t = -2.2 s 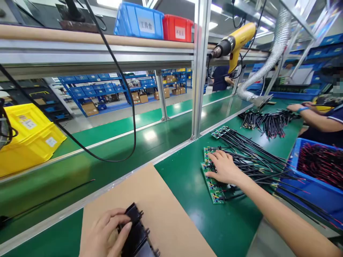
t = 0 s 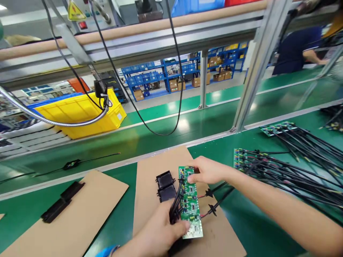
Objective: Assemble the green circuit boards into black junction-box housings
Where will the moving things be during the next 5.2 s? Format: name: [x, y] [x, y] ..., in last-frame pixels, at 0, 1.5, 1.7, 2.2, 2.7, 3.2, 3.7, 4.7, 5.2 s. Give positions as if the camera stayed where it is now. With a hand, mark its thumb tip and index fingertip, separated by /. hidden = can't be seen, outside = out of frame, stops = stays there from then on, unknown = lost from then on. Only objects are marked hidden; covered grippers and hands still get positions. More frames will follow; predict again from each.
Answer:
green circuit board with cables: [186, 174] [194, 182] [190, 182] [159, 175] [153, 173] [159, 175] [160, 176] [161, 178] [162, 178]
green circuit board with cables: [189, 191] [188, 196] [183, 194] [180, 194] stops
green circuit board with cables: [193, 227] [197, 227] [189, 224] [183, 216] hidden hidden hidden hidden hidden
left hand: [197, 224]/[195, 212] [195, 213]/[192, 225] [169, 211]/[165, 225] [163, 179]/[162, 185] [160, 174]/[156, 183] [159, 183]/[160, 176] [158, 184]/[159, 180] [160, 184]/[163, 178] [155, 181]/[156, 186]
right hand: [192, 180]/[191, 177] [197, 189]/[202, 193] [191, 183]/[197, 189] [169, 176]/[172, 176] [163, 172]/[160, 173] [167, 172]/[165, 175] [166, 178]/[163, 177] [168, 180]/[165, 179] [167, 180]/[166, 180]

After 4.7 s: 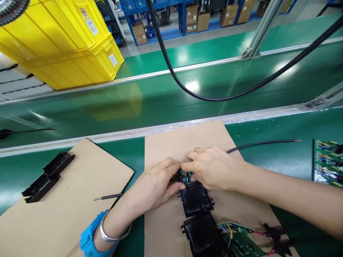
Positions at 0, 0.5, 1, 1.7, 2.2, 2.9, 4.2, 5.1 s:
black junction-box housing: [186, 176] [188, 176] [190, 175] [193, 176] [195, 176] [187, 174] [190, 177] [186, 144]
green circuit board with cables: [186, 176] [190, 179] [192, 177] [195, 178] [199, 181] [183, 175] [192, 180] [186, 144]
left hand: [182, 183]/[185, 172] [174, 175]/[175, 182] [169, 179]/[174, 184] [173, 174]/[175, 177] [180, 189]/[196, 182] [184, 187]/[195, 182] [175, 194]/[199, 172] [152, 147]/[154, 149]
right hand: [194, 174]/[188, 172] [192, 174]/[191, 173] [191, 175]/[191, 173] [183, 177]/[181, 168] [212, 170]/[208, 163] [207, 169]/[206, 177] [212, 168]/[205, 169] [220, 130]/[217, 131]

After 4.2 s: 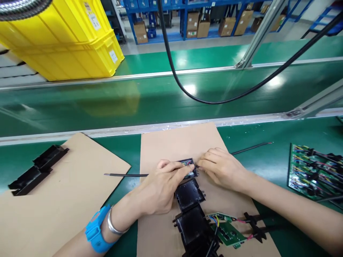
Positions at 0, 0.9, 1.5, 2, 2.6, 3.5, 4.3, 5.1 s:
black junction-box housing: [185, 170] [183, 141] [142, 115] stops
green circuit board with cables: [187, 171] [183, 141] [142, 115] stops
green circuit board with cables: [221, 220] [221, 220] [212, 197] [185, 188] [185, 191] [184, 192] [183, 192] [189, 192]
left hand: [169, 188]/[193, 168] [149, 144]/[152, 145] [225, 235]/[211, 192] [188, 202]/[185, 218] [181, 208]/[181, 189] [176, 199]/[174, 211] [169, 195]/[178, 187] [174, 192]/[177, 194]
right hand: [204, 165]/[198, 166] [214, 131]/[211, 132] [233, 209]/[236, 219] [202, 190]/[192, 188] [195, 193]/[192, 192] [194, 191]/[192, 194] [193, 188]/[189, 192] [181, 195]/[183, 177]

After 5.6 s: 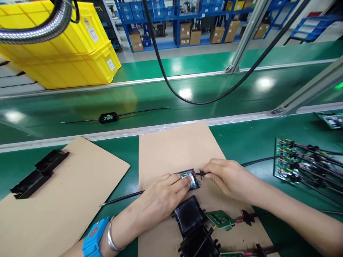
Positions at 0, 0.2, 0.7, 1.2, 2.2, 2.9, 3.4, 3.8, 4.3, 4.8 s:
black junction-box housing: [188, 181] [187, 179] [190, 176] [189, 183] [188, 179] [189, 179] [174, 113] [166, 120] stops
black junction-box housing: [190, 216] [190, 216] [190, 216] [190, 216] [190, 216] [190, 216] [190, 216] [192, 216] [215, 215] [215, 215]
green circuit board with cables: [189, 181] [183, 176] [190, 171] [191, 183] [189, 178] [190, 179] [174, 113] [166, 120] stops
green circuit board with cables: [221, 219] [221, 219] [221, 219] [221, 219] [221, 219] [221, 219] [221, 219] [219, 220] [210, 192] [205, 192]
left hand: [181, 194]/[192, 186] [180, 195]/[191, 188] [171, 198]/[189, 190] [176, 197]/[190, 189] [175, 191]/[190, 172] [163, 189]/[165, 187] [159, 118]/[160, 115] [199, 236]/[189, 198] [209, 211]/[208, 186] [209, 201]/[194, 214]
right hand: [208, 175]/[203, 178] [208, 176]/[199, 183] [207, 177]/[204, 184] [204, 178]/[200, 177] [204, 177]/[197, 179] [219, 175]/[216, 175] [207, 111]/[201, 108] [219, 231]/[222, 220] [210, 195]/[216, 201] [224, 190]/[226, 197]

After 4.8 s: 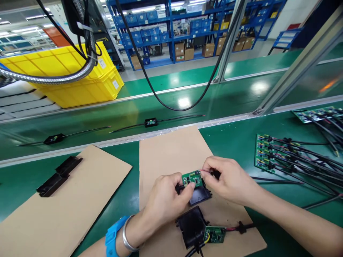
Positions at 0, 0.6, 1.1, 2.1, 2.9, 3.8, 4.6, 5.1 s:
black junction-box housing: [199, 195] [197, 193] [194, 190] [194, 188] [195, 187] [195, 189] [190, 181] [187, 178]
green circuit board with cables: [192, 180] [195, 191] [192, 190] [192, 190] [194, 188] [196, 191] [191, 181] [187, 178]
left hand: [193, 183]/[181, 194] [194, 205]/[190, 189] [191, 203]/[192, 181] [181, 189]/[183, 196] [174, 194]/[178, 195] [175, 185]/[182, 192] [190, 199]/[197, 196] [188, 198]/[191, 201]
right hand: [204, 174]/[206, 179] [203, 187]/[199, 187] [201, 190]/[200, 190] [196, 189]/[198, 191] [196, 187]/[197, 191] [188, 194]/[185, 183] [211, 180]/[208, 186] [210, 180]/[204, 189]

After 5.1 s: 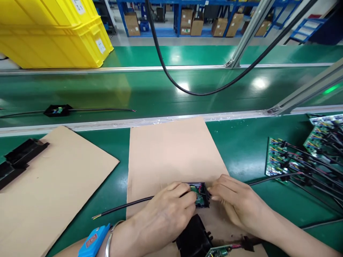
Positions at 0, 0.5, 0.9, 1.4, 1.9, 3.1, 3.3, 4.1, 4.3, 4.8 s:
black junction-box housing: [197, 195] [198, 193] [201, 200] [214, 201] [203, 183] [138, 116] stops
black junction-box housing: [193, 238] [193, 238] [193, 238] [193, 238] [193, 238] [193, 238] [193, 238] [190, 218] [191, 216] [188, 216]
green circuit board with cables: [197, 195] [198, 193] [202, 200] [215, 201] [203, 183] [138, 116] stops
green circuit board with cables: [219, 252] [219, 252] [219, 252] [219, 252] [219, 252] [208, 228] [193, 225] [187, 212] [187, 211] [184, 217]
left hand: [190, 210]/[193, 212] [189, 209]/[192, 210] [187, 215]/[199, 209] [184, 209]/[206, 192] [149, 172]/[150, 174] [210, 253]/[211, 223] [191, 232]/[191, 233] [178, 231]/[181, 201] [175, 227]/[181, 200] [176, 227]/[181, 203]
right hand: [220, 192]/[210, 201] [219, 193]/[209, 201] [215, 193]/[211, 198] [216, 191]/[207, 194] [234, 163]/[228, 164] [224, 228]/[223, 236] [216, 222]/[220, 228] [197, 213]/[193, 215] [195, 208]/[190, 213] [192, 209]/[190, 213]

